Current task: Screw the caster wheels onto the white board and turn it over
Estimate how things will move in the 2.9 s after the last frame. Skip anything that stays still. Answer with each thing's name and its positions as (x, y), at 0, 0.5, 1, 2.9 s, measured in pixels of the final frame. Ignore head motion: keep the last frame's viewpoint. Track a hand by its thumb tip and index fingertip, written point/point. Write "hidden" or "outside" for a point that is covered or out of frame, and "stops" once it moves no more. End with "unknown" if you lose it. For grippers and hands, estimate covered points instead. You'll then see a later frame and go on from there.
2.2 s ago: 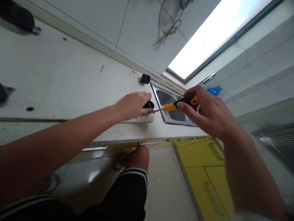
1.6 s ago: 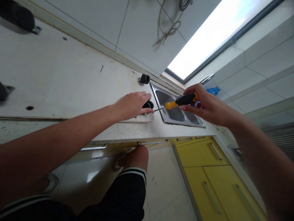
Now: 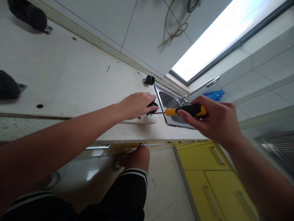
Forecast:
left hand: (158, 107)/(151, 105) (157, 108)/(151, 105) (157, 109)/(151, 105) (152, 115)/(154, 98)
right hand: (176, 112)/(187, 111) (180, 107)/(185, 104) (176, 113)/(181, 101) unknown

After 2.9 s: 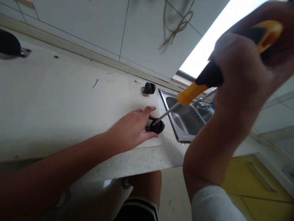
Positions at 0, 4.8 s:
left hand: (155, 135)/(156, 110) (155, 133)/(154, 123)

